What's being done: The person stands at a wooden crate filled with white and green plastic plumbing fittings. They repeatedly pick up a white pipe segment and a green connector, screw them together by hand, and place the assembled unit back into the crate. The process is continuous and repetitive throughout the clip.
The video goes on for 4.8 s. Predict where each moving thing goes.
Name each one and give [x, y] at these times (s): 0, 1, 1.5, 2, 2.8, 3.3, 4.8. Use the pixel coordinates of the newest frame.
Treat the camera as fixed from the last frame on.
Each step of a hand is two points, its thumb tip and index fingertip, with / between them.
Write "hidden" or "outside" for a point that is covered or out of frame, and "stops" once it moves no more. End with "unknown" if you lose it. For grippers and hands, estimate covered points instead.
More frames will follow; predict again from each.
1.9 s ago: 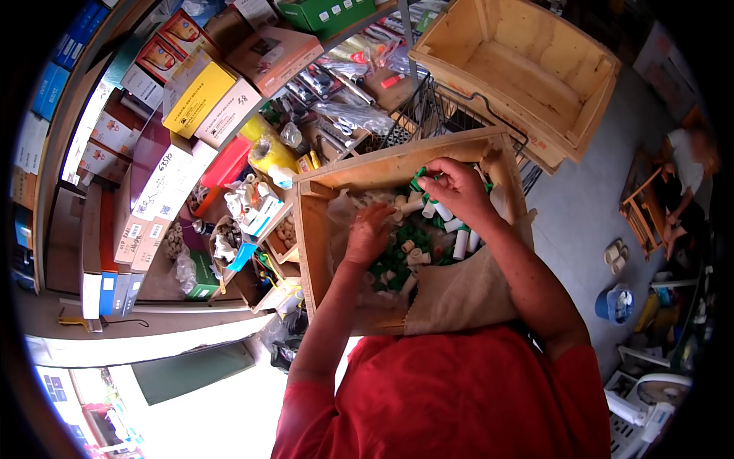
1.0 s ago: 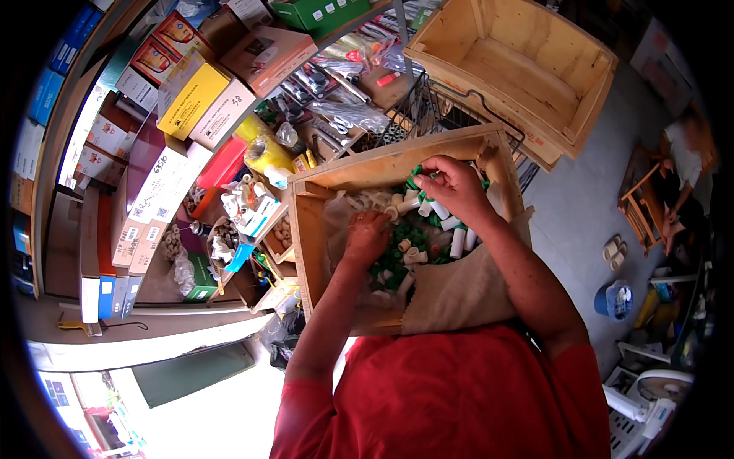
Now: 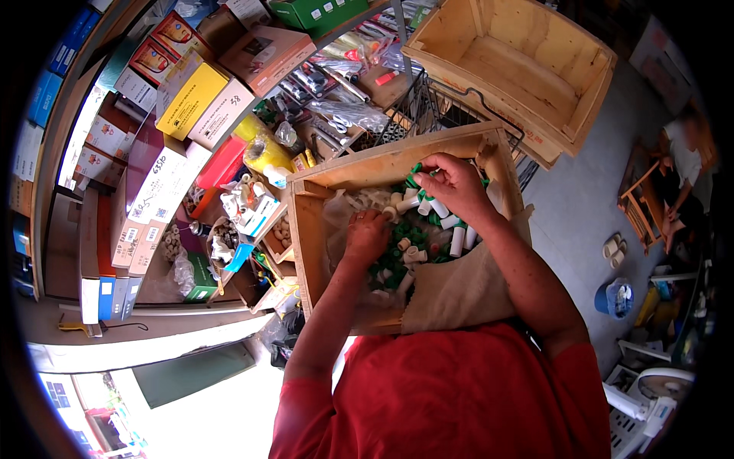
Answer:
white pipe segment: hidden hidden hidden hidden [378, 299] hidden [399, 202]
left hand: [386, 230]/[389, 216] [363, 226]/[368, 218] [362, 250]/[372, 241] [352, 253]/[359, 245] [123, 93]/[117, 70] [405, 280]/[400, 280] [399, 213]/[392, 203]

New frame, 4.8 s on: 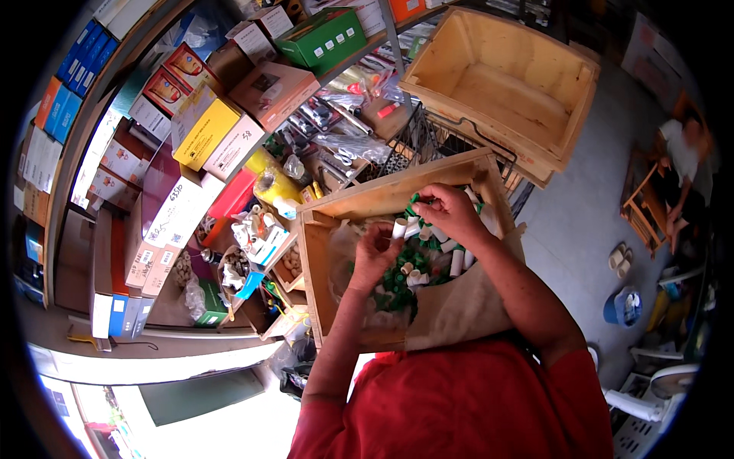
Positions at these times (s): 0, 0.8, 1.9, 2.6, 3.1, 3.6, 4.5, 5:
green plastic connector: [415, 200] [407, 218] [405, 233] [407, 227] [406, 232] [406, 234] [407, 236] [412, 238]
white pipe segment: [399, 229] [401, 235] [396, 242] [392, 239] [393, 241] [394, 242] [397, 243] [400, 245]
left hand: [401, 240]/[394, 231] [404, 247]/[396, 236] [402, 251]/[398, 237] [401, 247]/[394, 231] [404, 249]/[398, 233] [405, 248]/[399, 233] [399, 244]/[407, 242] [407, 252]/[404, 236]
right hand: [415, 209]/[418, 202] [411, 225]/[412, 215] [409, 236]/[413, 227] [410, 232]/[415, 226] [408, 239]/[405, 226] [408, 242]/[407, 229] [414, 244]/[404, 225] [408, 237]/[421, 241]

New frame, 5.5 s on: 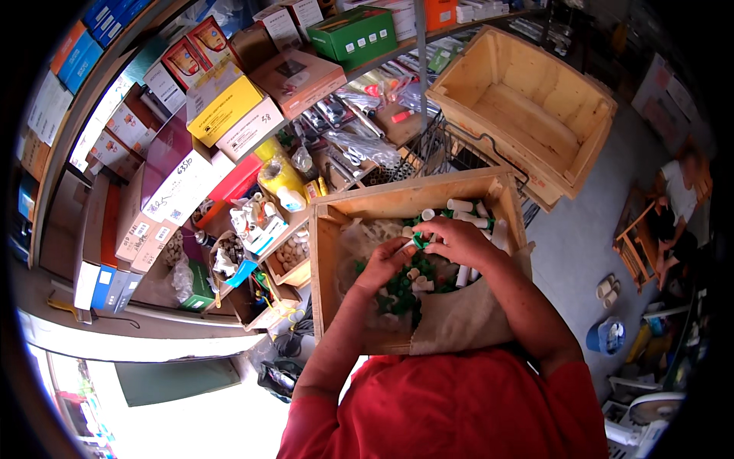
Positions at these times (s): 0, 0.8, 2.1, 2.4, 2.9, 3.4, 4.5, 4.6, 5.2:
green plastic connector: [419, 240] [425, 244] [423, 238] [422, 241] [439, 235] [437, 227] [437, 227] hidden hidden
white pipe segment: [408, 246] [412, 249] [412, 243] [413, 247] [428, 239] [422, 235] [422, 235] [422, 235] hidden
green plastic connector: hidden hidden hidden hidden hidden hidden [387, 266] [388, 260] [414, 243]
left hand: [414, 249]/[417, 244] [418, 257]/[415, 240] [418, 249]/[421, 247] [420, 252]/[419, 243] [430, 248]/[431, 230] [409, 239]/[410, 214] [385, 276]/[384, 264] [389, 270]/[388, 258] [409, 250]/[412, 246]
right hand: [428, 251]/[418, 230] [422, 238]/[436, 246] [430, 226]/[434, 218] [482, 182]/[462, 181] [506, 174]/[478, 173] [502, 172]/[475, 171] [451, 195]/[444, 200] [435, 217]/[433, 216] [418, 251]/[413, 238]

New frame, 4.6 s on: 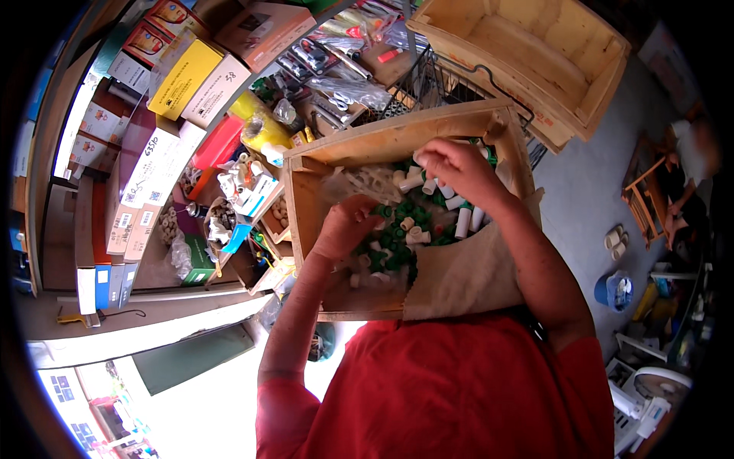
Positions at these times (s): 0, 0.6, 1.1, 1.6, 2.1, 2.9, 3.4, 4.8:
green plastic connector: [377, 211] [402, 192] [406, 168] [405, 171] [411, 165] [412, 167] [419, 175] [419, 187]
white pipe segment: hidden hidden hidden hidden [386, 221] [397, 192] [401, 188] [397, 195]
left hand: [380, 223]/[377, 209] [397, 201]/[401, 196] [379, 239]/[382, 232] [368, 244]/[371, 240] [375, 217]/[373, 211] [392, 188]/[400, 176] [394, 192]/[404, 182] [405, 196]/[406, 189]
right hand: [424, 161]/[423, 159] [407, 202]/[401, 186] [410, 176]/[409, 166] [411, 178]/[410, 169] [414, 175]/[413, 165] [419, 177]/[413, 164] [420, 186]/[415, 171] [425, 198]/[424, 181]

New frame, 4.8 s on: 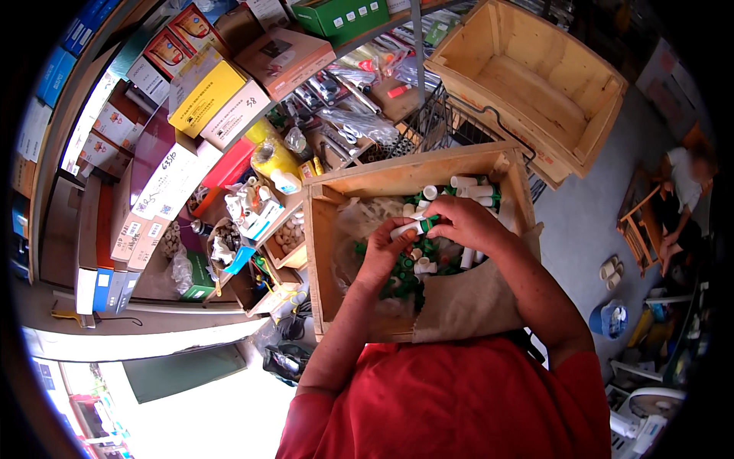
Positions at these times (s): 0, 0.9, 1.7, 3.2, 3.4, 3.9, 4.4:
right hand: [432, 234]/[432, 218] [427, 232]/[423, 214] [423, 233]/[425, 222] [427, 217]/[430, 226] [428, 214]/[433, 227] [428, 232]/[418, 208] [429, 233]/[433, 223]

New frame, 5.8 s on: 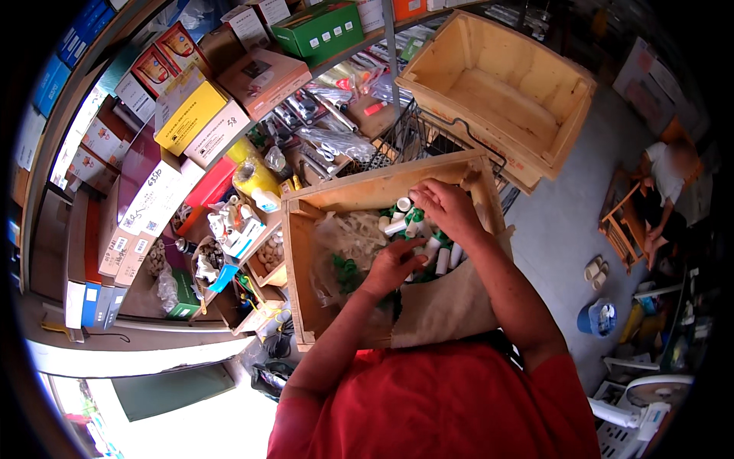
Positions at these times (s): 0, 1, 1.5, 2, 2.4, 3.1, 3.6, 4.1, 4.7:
small white plastic fitting: hidden hidden hidden [359, 287] [364, 269] [370, 270] hidden hidden hidden
left hand: [423, 260]/[422, 244] [364, 276]/[369, 270] [352, 297]/[353, 289] [356, 290]/[352, 281] [365, 275]/[362, 260] [377, 271]/[376, 259] [346, 257]/[347, 243] [349, 260]/[349, 242] [354, 259]/[350, 241]

